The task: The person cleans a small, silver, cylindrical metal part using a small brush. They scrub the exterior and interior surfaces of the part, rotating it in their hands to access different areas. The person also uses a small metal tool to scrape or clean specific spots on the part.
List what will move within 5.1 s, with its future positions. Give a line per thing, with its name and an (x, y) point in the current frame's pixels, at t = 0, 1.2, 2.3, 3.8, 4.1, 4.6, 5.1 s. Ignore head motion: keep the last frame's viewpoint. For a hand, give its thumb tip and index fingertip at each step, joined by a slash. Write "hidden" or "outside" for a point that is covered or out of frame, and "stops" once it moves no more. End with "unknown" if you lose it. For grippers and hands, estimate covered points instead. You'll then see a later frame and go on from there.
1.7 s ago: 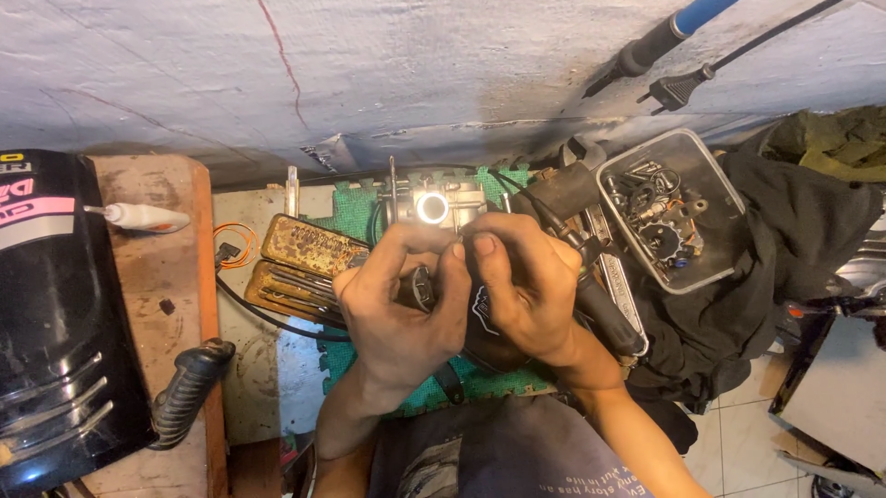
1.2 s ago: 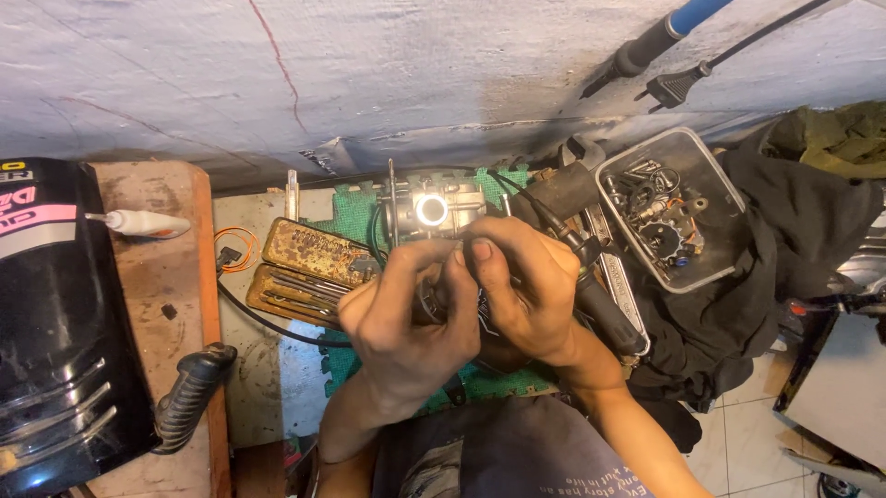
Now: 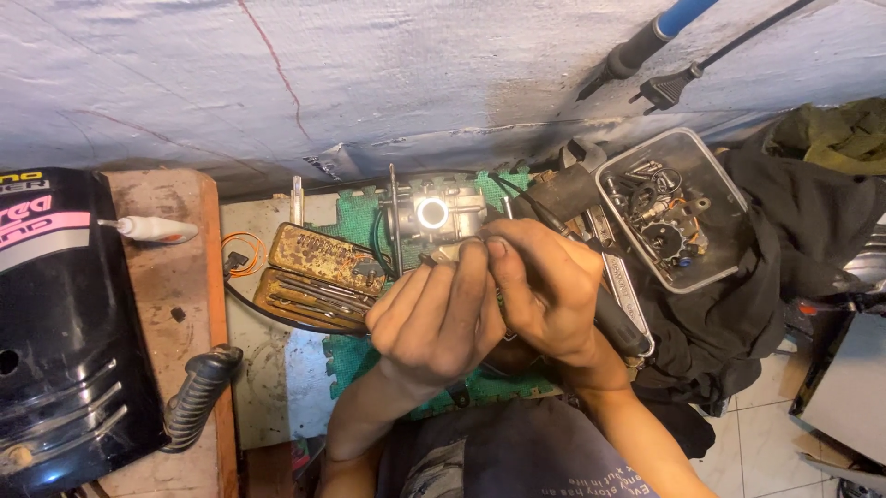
thin metal needle tool: (483, 241) (491, 242) (477, 252) (496, 253) (492, 258) (482, 255) (495, 246)
left hand: (476, 249)/(473, 232) (478, 240)/(475, 228) (468, 259)/(461, 243) (484, 272)/(480, 250) (479, 263)/(476, 253) (478, 256)/(472, 256) (488, 256)/(482, 245)
right hand: (497, 236)/(494, 228) (505, 239)/(499, 221) (494, 258)/(495, 236) (509, 257)/(509, 246) (505, 263)/(506, 249) (497, 259)/(496, 242) (510, 259)/(512, 239)

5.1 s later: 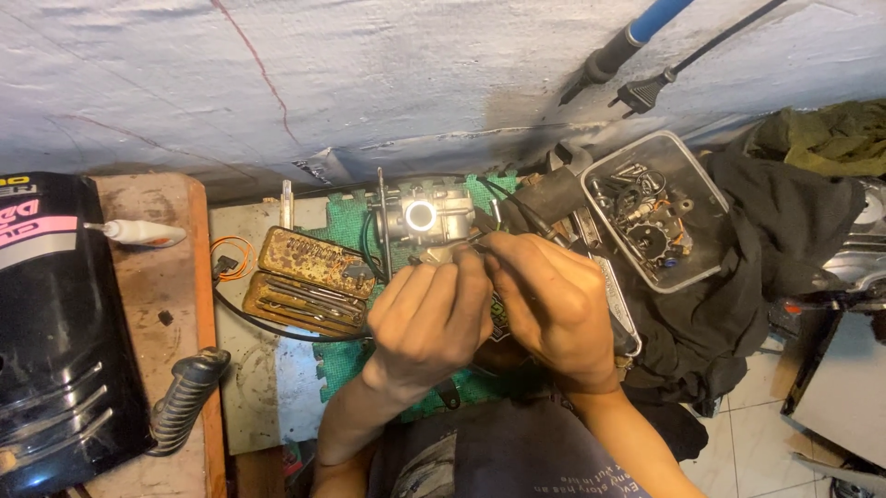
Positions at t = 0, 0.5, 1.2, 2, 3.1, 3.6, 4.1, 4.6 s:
thin metal needle tool: (479, 248) (475, 250) (464, 260) (475, 264) (485, 261) (466, 256) (461, 252) (467, 247)
left hand: (472, 258)/(465, 246) (464, 256)/(461, 256) (457, 267)/(452, 266) (462, 278)/(462, 260) (470, 274)/(473, 250) (462, 271)/(459, 265) (455, 259)/(449, 262) (457, 256)/(452, 244)
right hand: (494, 260)/(495, 240) (491, 257)/(487, 246) (478, 261)/(475, 246) (488, 262)/(488, 251) (495, 268)/(491, 252) (481, 253)/(477, 229) (477, 252)/(474, 239) (481, 251)/(479, 238)

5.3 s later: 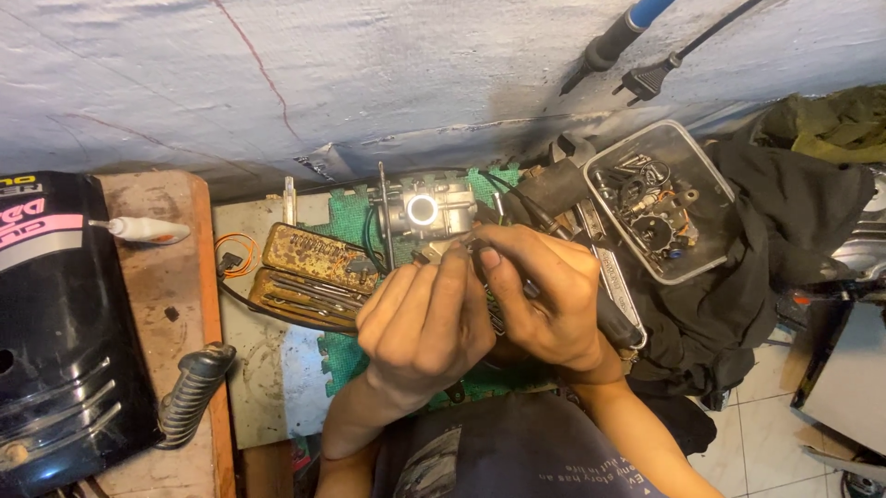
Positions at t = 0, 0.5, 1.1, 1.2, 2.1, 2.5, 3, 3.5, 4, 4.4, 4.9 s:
silver cylindrical carburetor slide: hidden hidden hidden hidden (435, 291) (434, 302) (432, 317) (444, 312) (438, 308) (434, 304) (414, 296)
thin metal needle tool: (473, 245) (476, 244) (488, 248) (487, 243) (483, 250) (495, 250) (488, 276) (488, 262) (484, 244) (491, 262) (473, 262)
left hand: (462, 256)/(454, 240) (464, 257)/(458, 239) (470, 259)/(472, 238) (470, 257)/(473, 236) (478, 263)/(475, 260) (492, 266)/(495, 252) (482, 281)/(476, 275) (479, 269)/(475, 264) (461, 264)/(474, 244) (487, 274)/(481, 264) (463, 268)/(457, 273)
right hand: (487, 247)/(480, 233) (489, 250)/(485, 233) (510, 261)/(502, 255) (535, 248)/(519, 240) (493, 248)/(499, 237) (508, 252)/(507, 244) (497, 275)/(489, 263) (500, 263)/(498, 252) (501, 245)/(500, 237) (503, 252)/(499, 247) (493, 263)/(501, 249)

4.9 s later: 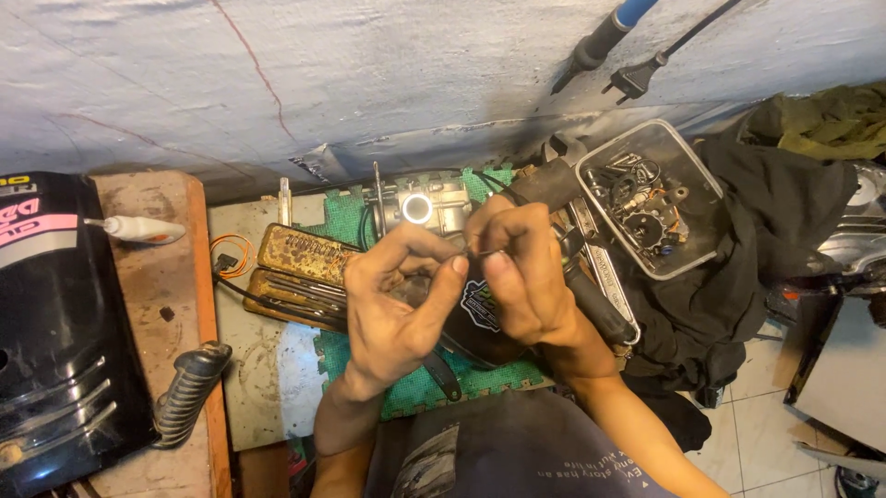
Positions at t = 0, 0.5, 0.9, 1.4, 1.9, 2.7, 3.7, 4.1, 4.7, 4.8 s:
silver cylindrical carburetor slide: (411, 289) (400, 291) (403, 290) (417, 293) (427, 292) (414, 300) (431, 304) (439, 306) (400, 285) hidden
thin metal needle tool: (469, 255) (455, 249) (459, 246) (454, 241) (464, 233) (465, 263) (469, 248) (487, 259) (457, 244) (454, 246)
left hand: (459, 261)/(453, 266) (447, 261)/(447, 266) (450, 262)/(449, 265) (451, 250)/(445, 247) (452, 247)/(447, 241) (456, 269)/(453, 274) (453, 261)/(450, 246) (478, 267)/(478, 252) (448, 261)/(451, 261) (447, 253)/(455, 250)
right hand: (489, 256)/(497, 242) (464, 250)/(468, 241) (466, 247)/(470, 238) (465, 242)/(464, 224) (508, 221)/(505, 208) (472, 267)/(470, 256) (502, 256)/(485, 239) (499, 256)/(495, 245) (481, 264)/(468, 217) (493, 250)/(475, 209)

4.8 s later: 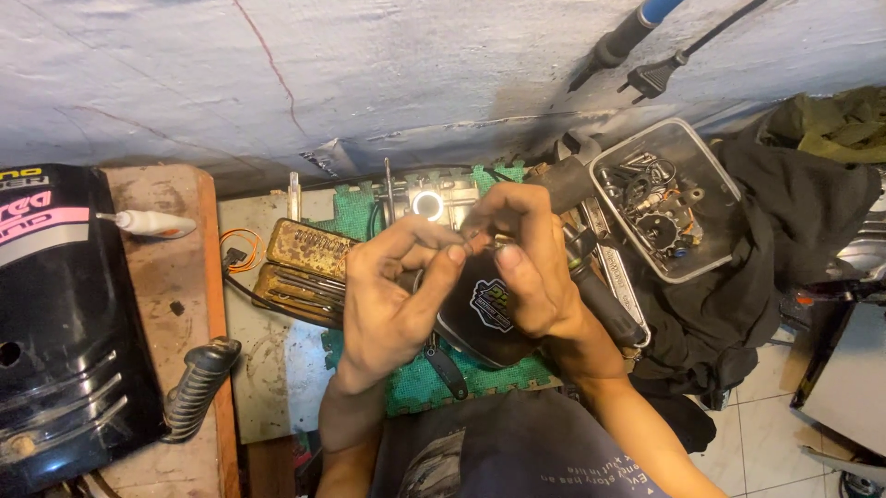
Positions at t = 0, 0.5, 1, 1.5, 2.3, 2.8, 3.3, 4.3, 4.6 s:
silver cylindrical carburetor slide: hidden hidden hidden (408, 286) (413, 286) (429, 289) (422, 297) (393, 291) (407, 285)
left hand: (458, 249)/(465, 247) (450, 247)/(457, 242) (454, 248)/(461, 242) (448, 245)/(456, 245) (451, 244)/(458, 237) (466, 242)/(467, 229) (469, 254)/(471, 251) (442, 253)/(446, 227) (455, 252)/(460, 207)
right hand: (505, 247)/(487, 205) (481, 226)/(478, 207) (481, 227)/(474, 209) (476, 230)/(467, 216) (471, 222)/(468, 213) (482, 232)/(475, 217) (489, 233)/(490, 211) (482, 201)/(483, 171) (467, 222)/(479, 211)

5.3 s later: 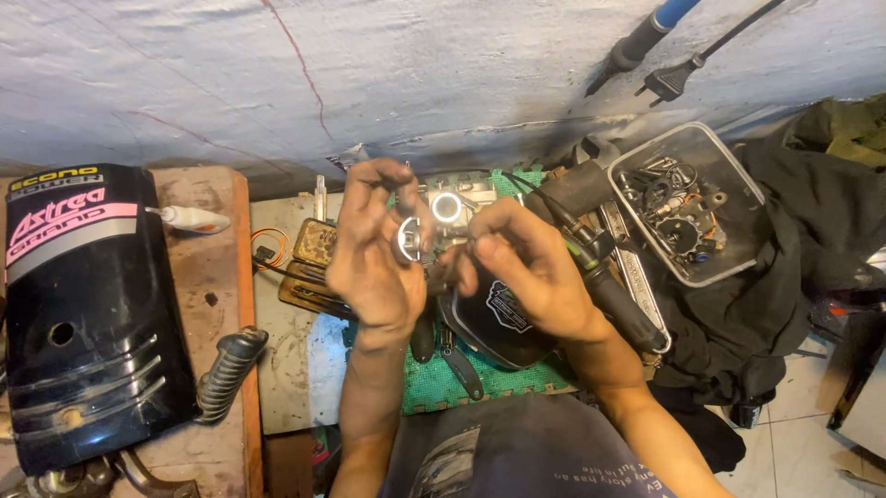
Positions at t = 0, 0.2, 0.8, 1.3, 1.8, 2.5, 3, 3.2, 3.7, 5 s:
silver cylindrical carburetor slide: (411, 239) (408, 228) (409, 200) (445, 210) (454, 218) (459, 222) (461, 231) (454, 235) (458, 236) (461, 225)
thin metal needle tool: (457, 238) (453, 239) (467, 215) (461, 244) hidden hidden hidden hidden hidden hidden
left hand: (374, 204)/(394, 176) (391, 247)/(385, 200) (405, 206)/(409, 177) (419, 226)/(422, 175) (440, 243)/(430, 195) (441, 238)/(443, 201) (441, 235)/(440, 197) (436, 235)/(429, 199) (438, 234)/(437, 200) (447, 242)/(453, 184)
right hand: (481, 246)/(472, 249) (473, 245)/(467, 245) (488, 239)/(483, 242) (483, 241)/(474, 239) (485, 244)/(481, 240) (479, 252)/(488, 248) (485, 248)/(486, 246) (480, 254)/(480, 249) (479, 257)/(484, 252) (484, 247)/(491, 233)

